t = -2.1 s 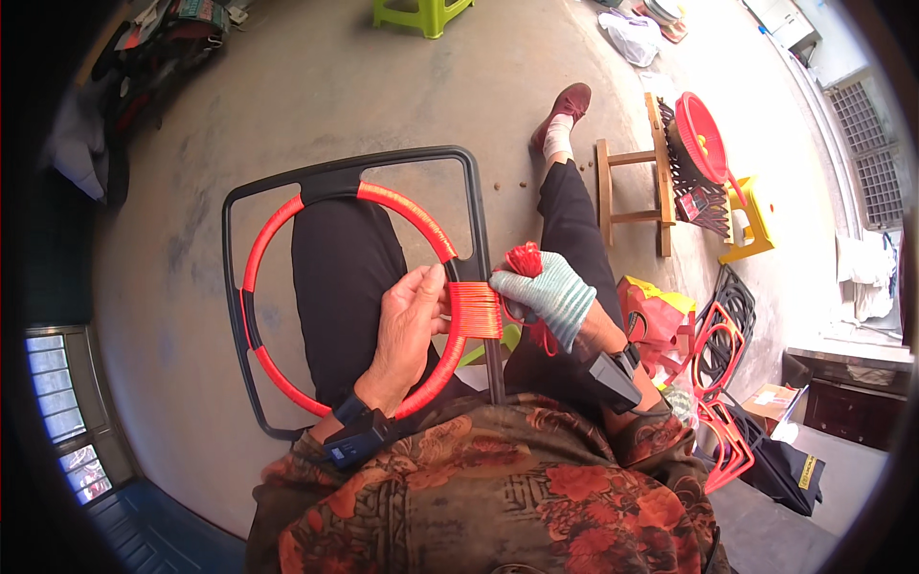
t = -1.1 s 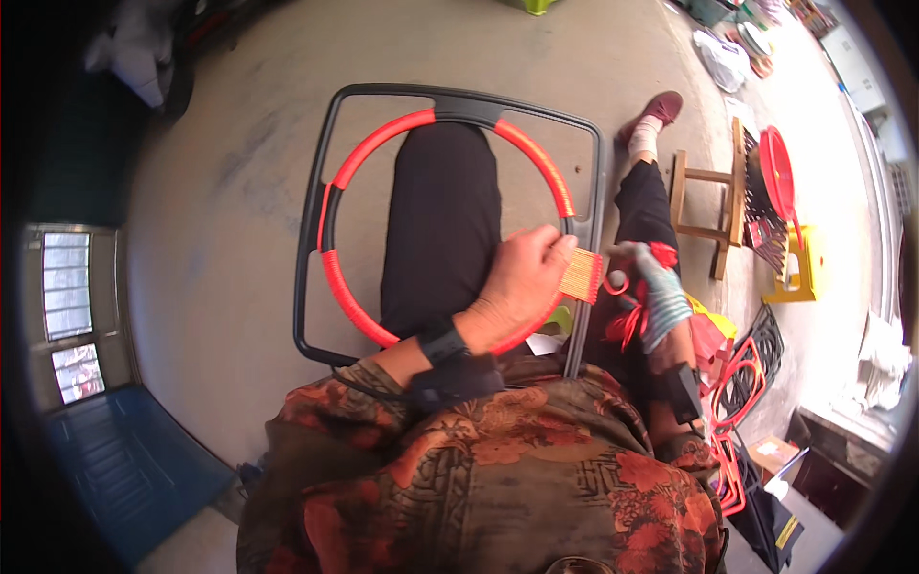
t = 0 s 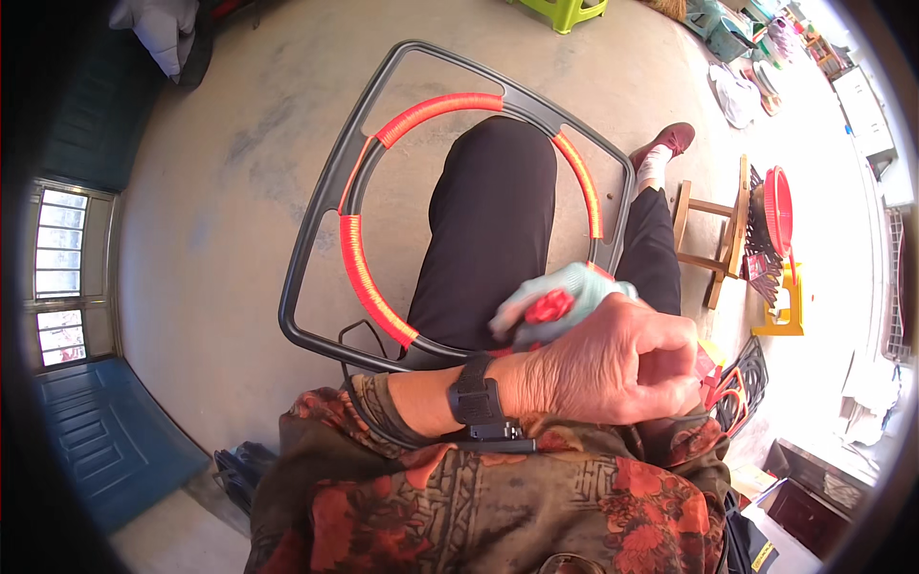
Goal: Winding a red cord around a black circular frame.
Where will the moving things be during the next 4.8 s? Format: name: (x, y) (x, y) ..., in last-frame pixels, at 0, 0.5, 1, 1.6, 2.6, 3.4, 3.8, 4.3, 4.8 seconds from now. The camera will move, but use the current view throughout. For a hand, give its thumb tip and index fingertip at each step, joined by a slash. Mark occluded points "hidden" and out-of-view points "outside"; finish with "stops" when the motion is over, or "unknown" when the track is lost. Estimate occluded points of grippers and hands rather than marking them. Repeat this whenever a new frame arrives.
bundle of red cord: (549, 309) (515, 345) (513, 330) (500, 329) (498, 344) (501, 347) (477, 367) (500, 352) (494, 351)
left hand: (684, 385)/(665, 381) (712, 394)/(700, 389) (502, 94)/(534, 113) (423, 77)/(448, 92) (455, 75)/(488, 83) (562, 117)/(558, 121) (593, 189)/(579, 177) (525, 100)/(549, 109) (498, 92)/(533, 96)
right hand: (551, 292)/(540, 276) (536, 306)/(520, 299) (476, 350)/(465, 320) (456, 342)/(464, 306) (460, 357)/(466, 323) (463, 362)/(467, 330) (471, 363)/(450, 340) (477, 359)/(474, 333) (470, 359)/(464, 330)

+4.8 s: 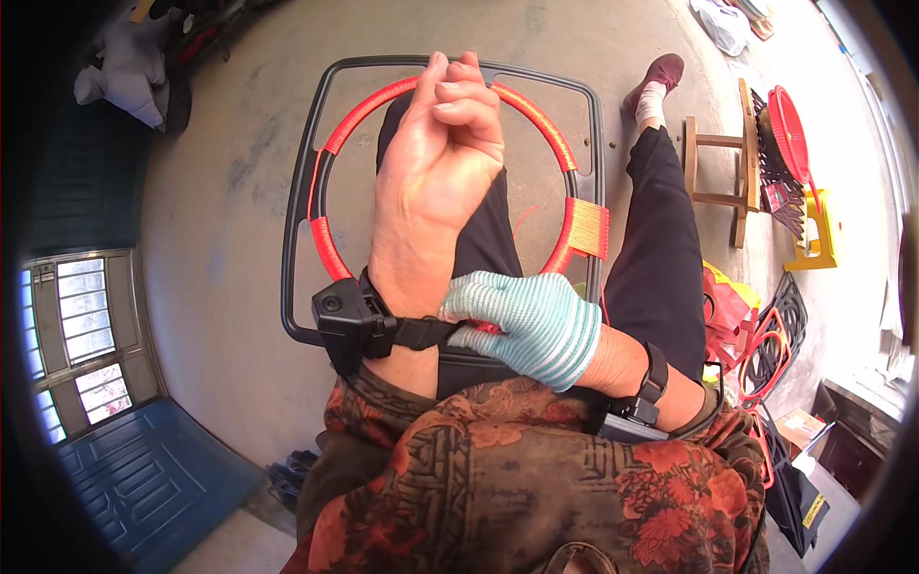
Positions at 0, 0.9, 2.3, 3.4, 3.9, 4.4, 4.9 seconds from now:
bundle of red cord: (485, 327) hidden (614, 255) (612, 292) (608, 238) (636, 226) (614, 177)
left hand: (433, 60)/(470, 53) (568, 176)/(563, 162) (564, 148)/(501, 103) (557, 231)/(555, 212) (563, 233)/(560, 230) (538, 201)/(529, 178) (654, 304)/(653, 282)
right hand: (461, 339)/(450, 310) (517, 286)/(508, 304) (622, 174)/(609, 172) (627, 208)/(613, 212) (599, 238)/(602, 215) (653, 167)/(647, 149) (672, 149)/(660, 146)

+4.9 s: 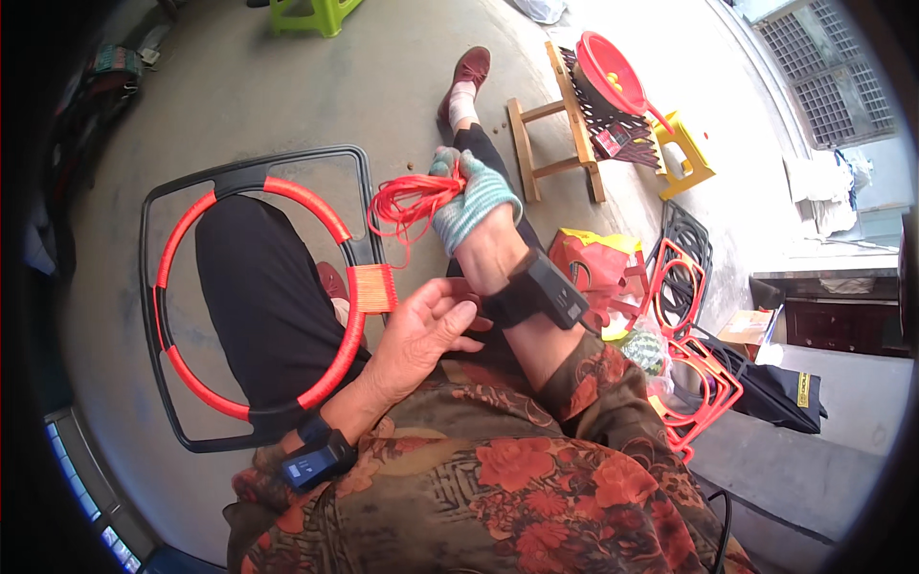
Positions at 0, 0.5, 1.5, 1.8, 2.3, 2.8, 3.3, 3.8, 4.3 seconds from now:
black frame with red-wrapped ring: (258, 297) (258, 297) (257, 292) (273, 296) (277, 300) (282, 302) (274, 306) (270, 303) (263, 297)
bundle of red cord: (416, 198) (353, 232) (566, 276) (610, 220) (293, 258) (348, 248) (592, 243) (501, 265) (497, 284)
left hand: (473, 310)/(477, 285) (470, 328)/(498, 289) (331, 265)/(351, 272) (347, 268)/(376, 275) (327, 268)/(349, 250) (366, 244)/(397, 242) (384, 255)/(398, 254) (372, 255)/(390, 247) (358, 273)/(367, 264)
right hand: (466, 147)/(453, 149) (394, 147)/(378, 147) (597, 228)/(585, 220) (633, 190)/(638, 178) (415, 262)/(414, 248) (419, 258)/(414, 257) (625, 172)/(575, 169) (465, 239)/(460, 230) (465, 255)/(455, 267)

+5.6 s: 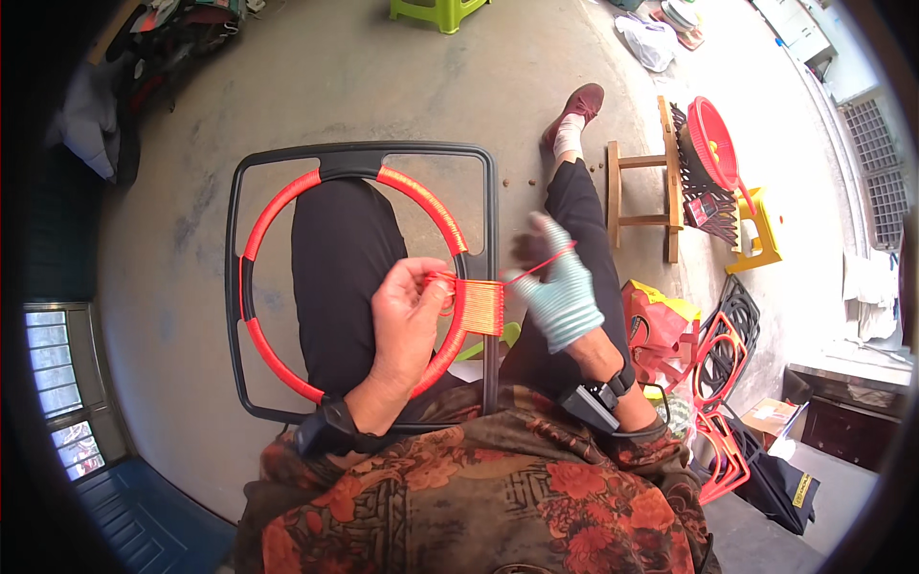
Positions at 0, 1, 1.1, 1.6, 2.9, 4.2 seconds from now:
black frame with red-wrapped ring: (359, 284) (349, 301) (361, 281) (352, 279) (364, 269) (351, 274)
bundle of red cord: (438, 284) (632, 286) (700, 297) (533, 312) (551, 313) (537, 243)
left hand: (443, 281)/(444, 271) (471, 278)/(470, 276) (475, 268)/(478, 269) (449, 279)/(452, 273) (451, 276)/(460, 286) (437, 269)/(448, 274)
right hand: (503, 281)/(526, 223) (657, 271)/(656, 271) (715, 283)/(712, 283) (532, 258)/(504, 251) (591, 242)/(578, 274) (555, 201)/(551, 209)

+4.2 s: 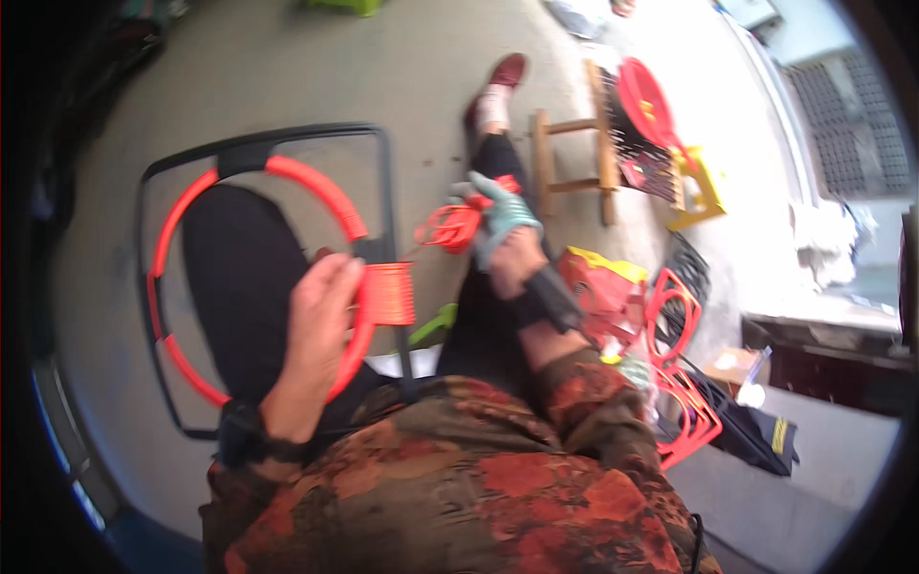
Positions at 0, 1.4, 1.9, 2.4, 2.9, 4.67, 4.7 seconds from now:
bundle of red cord: (462, 221) (590, 251) (455, 284) (673, 269) (348, 279) (484, 294) (484, 299)
left hand: (355, 263)/(367, 266) (362, 262)/(370, 253) (372, 269)/(376, 268) (345, 275)/(357, 284) (358, 279)/(357, 264) (359, 266)/(373, 272) (358, 269)/(371, 276)
right hand: (478, 176)/(475, 183) (608, 211)/(579, 195) (431, 277)/(436, 292) (701, 248)/(684, 239) (411, 259)/(441, 192) (511, 206)/(499, 252) (508, 209)/(497, 255)

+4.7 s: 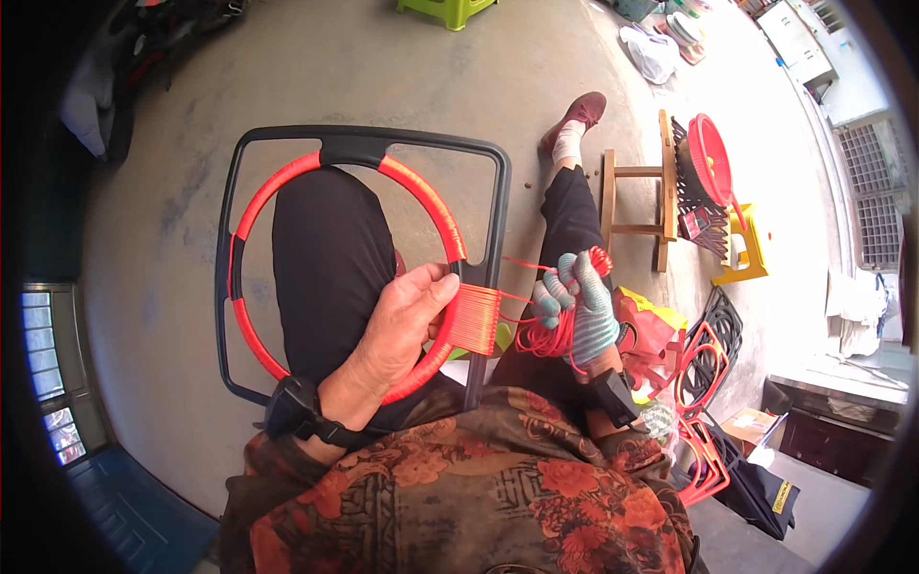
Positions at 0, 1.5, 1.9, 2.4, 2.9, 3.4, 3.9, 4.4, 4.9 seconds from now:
bundle of red cord: (556, 321) (720, 329) (524, 309) (578, 343) (657, 304) (431, 263) (537, 285) (562, 283) (618, 278)
left hand: (453, 274)/(462, 283) (446, 270)/(450, 253) (446, 278)/(445, 271) (450, 276)/(448, 276) (446, 277)/(455, 276) (413, 270)/(414, 263) (430, 266)/(432, 252) (464, 266)/(468, 267) (462, 263)/(462, 266)
right hand: (590, 244)/(574, 283) (724, 300)/(704, 287) (522, 269)/(509, 277) (584, 309)/(574, 323) (676, 279)/(664, 260) (503, 257)/(539, 194) (567, 300)/(569, 283) (582, 287)/(588, 278) (638, 254)/(630, 246)

